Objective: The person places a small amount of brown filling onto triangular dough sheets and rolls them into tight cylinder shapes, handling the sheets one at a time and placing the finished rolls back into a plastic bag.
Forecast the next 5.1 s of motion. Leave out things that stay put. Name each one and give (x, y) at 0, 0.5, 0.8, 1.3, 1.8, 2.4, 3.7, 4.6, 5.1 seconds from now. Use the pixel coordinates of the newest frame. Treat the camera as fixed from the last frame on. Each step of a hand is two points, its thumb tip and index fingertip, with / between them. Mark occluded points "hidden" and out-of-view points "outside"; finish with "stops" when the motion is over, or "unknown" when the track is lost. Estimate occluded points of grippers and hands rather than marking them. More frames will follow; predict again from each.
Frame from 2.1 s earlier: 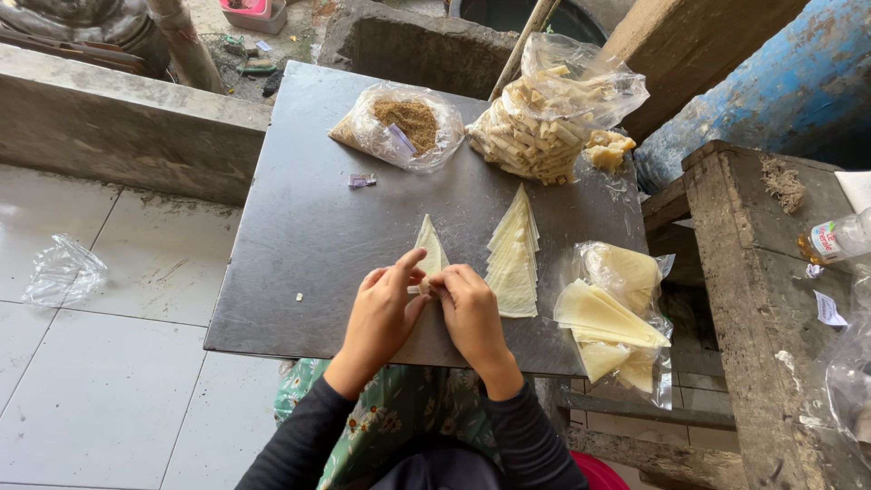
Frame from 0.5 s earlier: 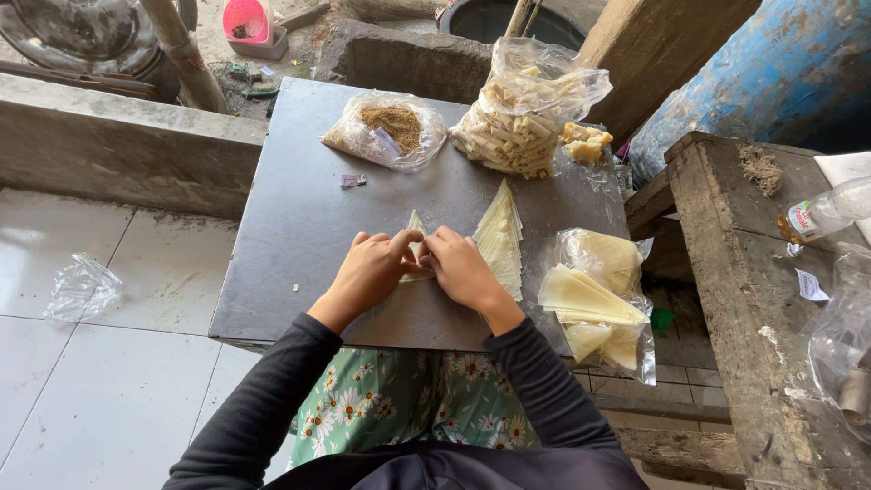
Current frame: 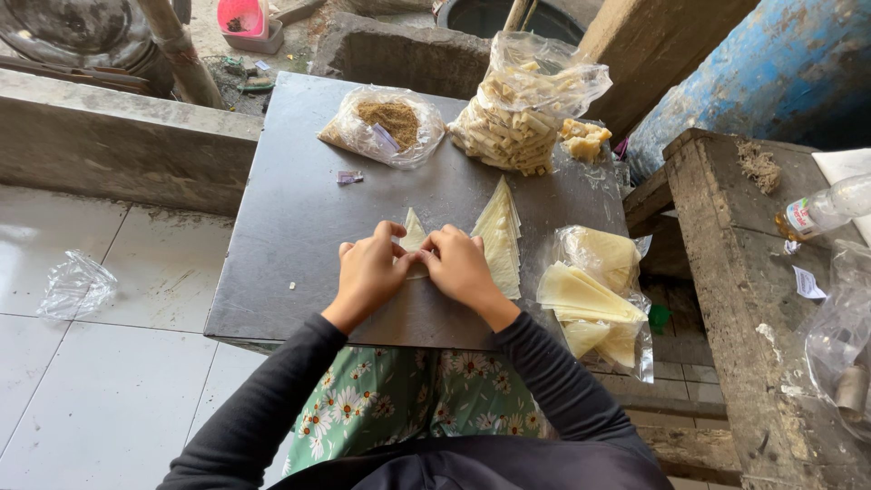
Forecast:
triangular dough sheet: (414, 242) (411, 233) (412, 232) (414, 228) (414, 226) (403, 213) hidden hidden hidden
small purple scoop: (384, 139) (384, 139) (384, 139) (384, 139) (384, 139) (384, 139) (384, 139) (382, 114) (388, 137)
left hand: (413, 254)/(401, 231) (407, 257)/(410, 235) (409, 246)/(396, 226) (406, 241)/(412, 221) (407, 237)/(408, 216) (419, 257)/(384, 186) (400, 268)/(378, 234) stops
right hand: (419, 254)/(425, 253) (425, 257)/(422, 249) (419, 249)/(424, 245) (424, 247)/(423, 241) (420, 241)/(420, 235) (402, 191)/(419, 180) (473, 84)/(476, 82) (401, 121)/(398, 120) (404, 127)/(397, 130)

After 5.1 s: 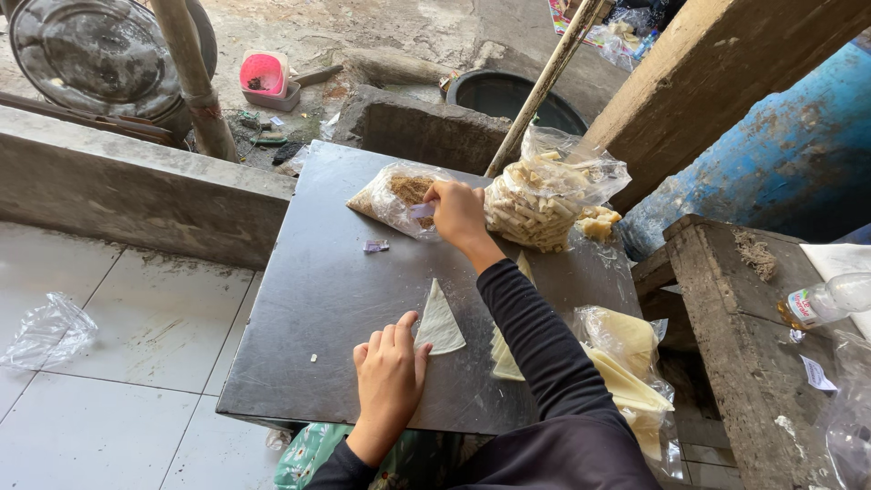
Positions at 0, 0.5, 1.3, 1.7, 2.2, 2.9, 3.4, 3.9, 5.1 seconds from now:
triangular dough sheet: (438, 323) (438, 323) (438, 323) (438, 323) (438, 323) (437, 317) (441, 313) (440, 309) (435, 299)
small purple scoop: (422, 211) (435, 195) (444, 334) (462, 309) (426, 197) (432, 212) stops
left hand: (427, 346)/(411, 314) (427, 348)/(410, 315) (428, 347)/(409, 315) (426, 347)/(406, 316) (427, 352)/(401, 317) (435, 337)/(422, 305) (442, 332)/(438, 299) (436, 333)/(437, 299) (439, 318)/(429, 276)
right hand: (435, 200)/(428, 202) (448, 191)/(445, 189) (454, 331)/(449, 323) (476, 305)/(471, 298) (442, 196)/(449, 195) (457, 329)/(467, 320) (462, 337)/(469, 331) (451, 343)/(448, 331) (442, 320)/(448, 310)

